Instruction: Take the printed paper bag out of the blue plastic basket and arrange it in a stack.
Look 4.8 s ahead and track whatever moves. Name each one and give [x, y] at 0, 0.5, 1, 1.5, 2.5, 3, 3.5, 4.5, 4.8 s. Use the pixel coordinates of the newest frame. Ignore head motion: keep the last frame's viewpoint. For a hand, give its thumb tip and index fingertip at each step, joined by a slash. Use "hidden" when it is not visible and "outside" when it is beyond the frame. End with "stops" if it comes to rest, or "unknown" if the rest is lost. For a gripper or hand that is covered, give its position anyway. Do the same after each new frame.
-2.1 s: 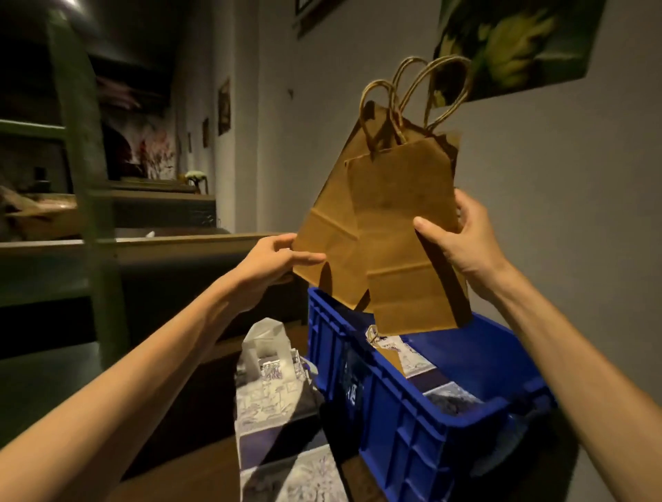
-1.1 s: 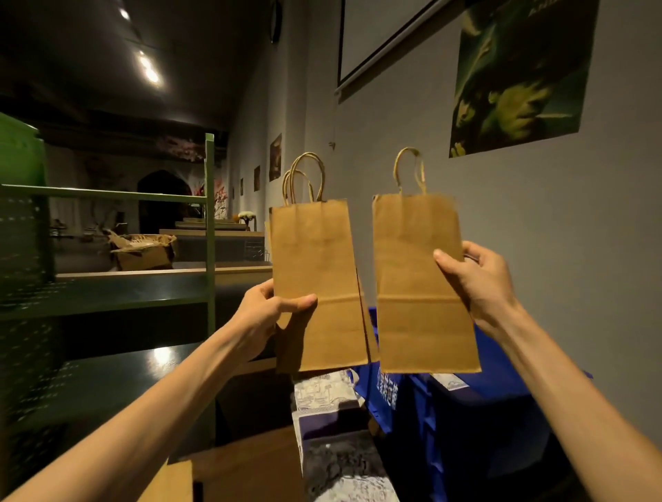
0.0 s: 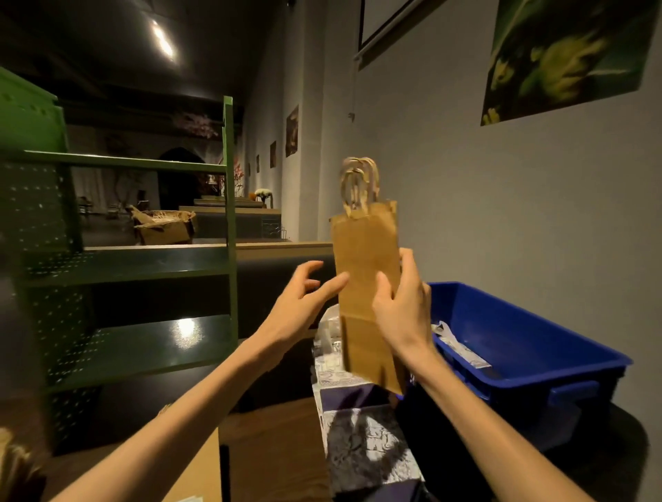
bunch of brown paper bags: [367, 290] [290, 320] [261, 343] [194, 497] outside stops
single brown paper bag: [447, 349] [447, 349] [447, 349] [447, 349] [447, 349] [447, 349] [447, 349] [440, 359] [464, 365]
bunch of white and purple printed bags: [462, 350] [462, 350] [462, 350] [462, 350] [462, 350] [462, 350] [462, 350] [494, 364] [503, 351]
left hand: [346, 275]/[325, 253] [261, 325]/[267, 305] [242, 352]/[240, 339] outside/[136, 494] [333, 350]/[334, 335] [435, 316]/[443, 308] [431, 312]/[437, 309] [443, 330]/[447, 329] [442, 332]/[447, 333]
right hand: [382, 268]/[383, 262] [301, 358]/[302, 334] [269, 373]/[281, 351] outside [371, 348]/[375, 335] [483, 327]/[484, 324] [468, 340]/[472, 345] [464, 388]/[469, 389] [479, 373]/[490, 378]

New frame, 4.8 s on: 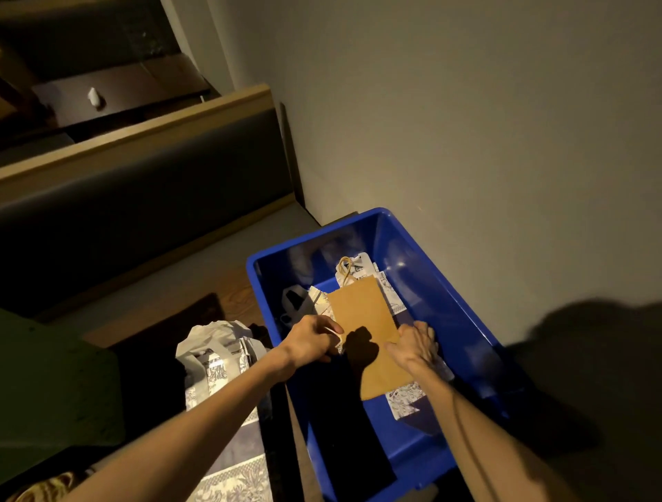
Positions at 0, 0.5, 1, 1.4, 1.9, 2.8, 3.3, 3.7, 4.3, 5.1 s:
single brown paper bag: [369, 333] [375, 342] [387, 255] [283, 230] outside outside outside outside outside outside
bunch of white and purple printed bags: [405, 347] [383, 376] [390, 334] [226, 283] outside outside outside outside outside outside
left hand: [333, 341]/[340, 337] [338, 344]/[342, 343] [321, 283]/[325, 335] [212, 245]/[234, 255] outside outside outside outside outside outside
right hand: [384, 344]/[397, 339] [399, 354]/[404, 335] [419, 264]/[424, 231] [329, 260]/[331, 234] outside outside outside outside outside outside

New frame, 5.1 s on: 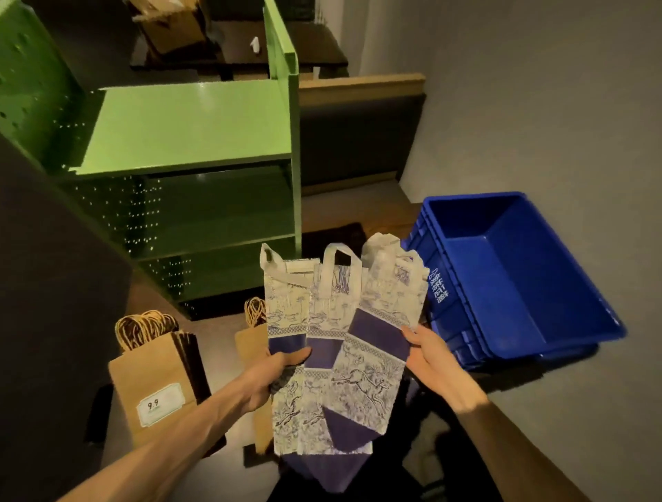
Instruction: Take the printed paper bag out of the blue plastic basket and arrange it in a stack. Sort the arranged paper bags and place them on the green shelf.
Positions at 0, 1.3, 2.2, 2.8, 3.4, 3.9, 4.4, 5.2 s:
bunch of white and purple printed bags: [336, 352] [388, 314] [394, 314] [393, 317] [398, 319] [292, 317] [174, 356] [148, 399]
left hand: [316, 353]/[305, 356] [389, 320]/[373, 321] [392, 322]/[385, 318] [389, 328]/[378, 326] [398, 342]/[400, 327] [254, 368]/[248, 362] [27, 358]/outside [130, 425]/[115, 407]
right hand: [399, 332]/[390, 322] [397, 318]/[420, 308] [397, 305]/[416, 297] [398, 314]/[417, 304] [401, 320]/[402, 301] [327, 314]/[308, 283] [209, 355]/[178, 342] [176, 400]/[176, 370]

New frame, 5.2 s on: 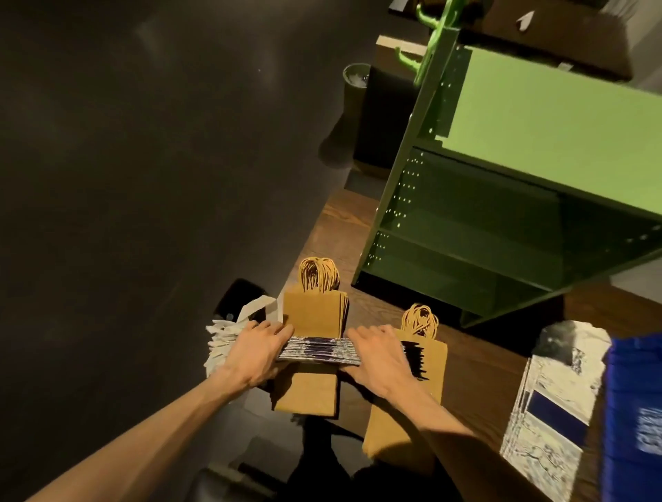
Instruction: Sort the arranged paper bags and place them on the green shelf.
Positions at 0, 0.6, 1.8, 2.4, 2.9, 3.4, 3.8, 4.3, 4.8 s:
bunch of white and purple printed bags: [316, 350] [318, 350] [324, 349] [322, 344] [425, 367] [425, 379] [434, 377] [456, 343] [594, 263]
left hand: [295, 362]/[289, 338] [294, 367]/[300, 348] [317, 360]/[327, 327] [336, 355]/[334, 332] [423, 368]/[432, 349] [421, 374]/[426, 367] [430, 370]/[430, 368] [465, 357]/[483, 320] outside
right hand: [337, 369]/[347, 340] [376, 371]/[412, 331] [394, 375]/[419, 343] [358, 357]/[351, 332] [466, 390]/[445, 349] [444, 404]/[454, 378] [448, 399]/[468, 379] [476, 364]/[482, 323] [610, 290]/[612, 241]

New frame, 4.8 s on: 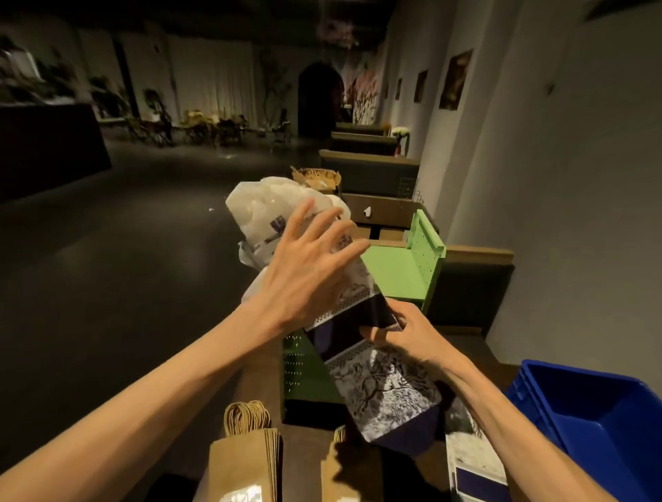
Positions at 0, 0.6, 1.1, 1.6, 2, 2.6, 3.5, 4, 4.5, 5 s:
bunch of white and purple printed bags: [341, 316] [371, 235] [354, 240] [344, 257] [318, 251] [317, 255] [321, 254] [320, 252] [318, 253] [314, 251]
left hand: [344, 278]/[365, 235] [359, 229]/[362, 250] [343, 244]/[337, 235] [310, 248]/[317, 233] [274, 233]/[283, 246] [276, 264]/[268, 288] [305, 266]/[298, 290] [307, 273]/[302, 296] [291, 256]/[271, 246] [391, 249]/[391, 231]
right hand: [361, 328]/[355, 307] [377, 248]/[370, 258] [352, 245]/[365, 244] [353, 261]/[368, 260] [325, 254]/[330, 256] [333, 245]/[335, 256] [325, 255]/[332, 256] [323, 258]/[331, 258] [334, 248]/[346, 251] [397, 253]/[396, 246]

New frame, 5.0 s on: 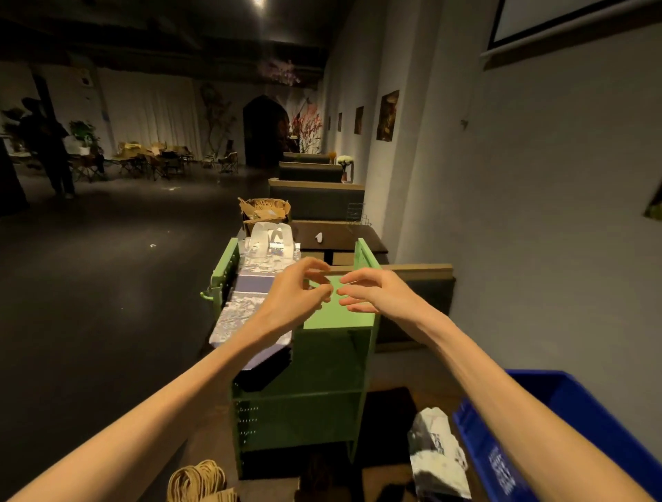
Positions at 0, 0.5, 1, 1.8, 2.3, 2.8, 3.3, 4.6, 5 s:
stack of white and purple printed bags: [439, 461] [439, 461] [467, 493] [467, 466] [468, 490] [468, 492] [492, 428] [354, 211] [341, 262]
left hand: [332, 286]/[331, 268] [430, 395]/[436, 388] outside [458, 474]/[440, 473] [455, 489]/outside outside [477, 420]/[455, 433] [329, 216]/[322, 216] [318, 266]/[311, 268]
right hand: [339, 289]/[338, 281] [457, 393]/[449, 393] outside outside outside outside [481, 480]/[491, 458] [358, 266]/[352, 260] [334, 299]/[337, 302]

